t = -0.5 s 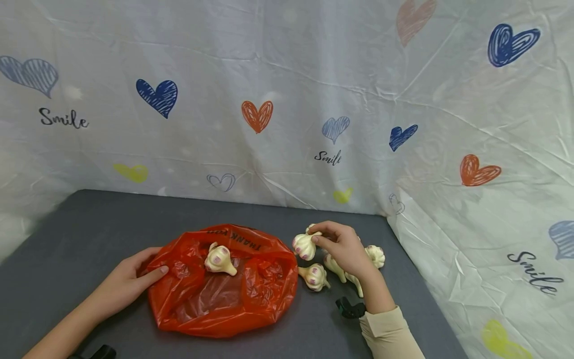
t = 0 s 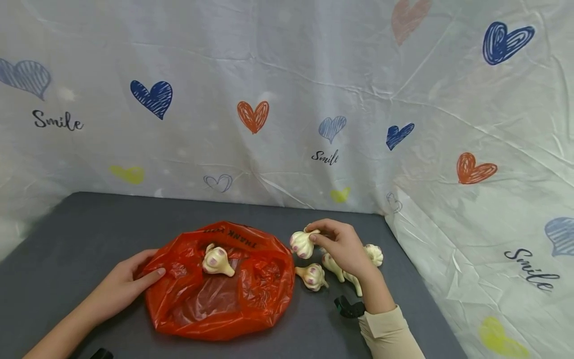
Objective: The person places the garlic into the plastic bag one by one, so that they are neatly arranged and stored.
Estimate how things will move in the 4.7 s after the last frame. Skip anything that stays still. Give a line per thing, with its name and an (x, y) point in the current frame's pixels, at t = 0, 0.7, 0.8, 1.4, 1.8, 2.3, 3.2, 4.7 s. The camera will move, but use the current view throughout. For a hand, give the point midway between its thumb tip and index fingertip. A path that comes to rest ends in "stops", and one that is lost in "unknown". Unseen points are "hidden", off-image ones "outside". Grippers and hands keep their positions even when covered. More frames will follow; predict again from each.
garlic bulb: (302, 244) (301, 242) (302, 241) (300, 239) (295, 241) (292, 240) (275, 250) (252, 269)
right hand: (306, 234) (306, 233) (307, 232) (307, 230) (301, 231) (298, 232) (280, 241) (253, 259)

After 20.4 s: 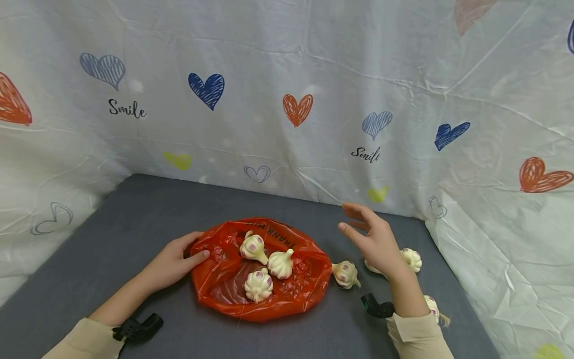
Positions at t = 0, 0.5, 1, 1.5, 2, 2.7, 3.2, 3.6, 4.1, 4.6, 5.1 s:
right hand: (340, 215) (354, 211) (361, 210) (368, 210) (369, 213) (374, 216) (368, 223) (365, 228) stops

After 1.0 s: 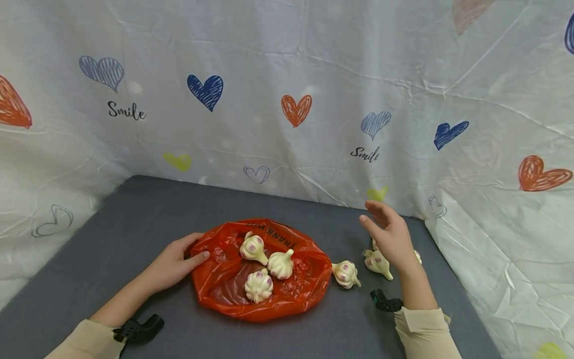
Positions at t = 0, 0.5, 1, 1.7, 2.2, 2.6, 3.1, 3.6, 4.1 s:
right hand: (361, 210) (367, 210) (368, 213) (373, 215) (368, 223) (365, 228) stops

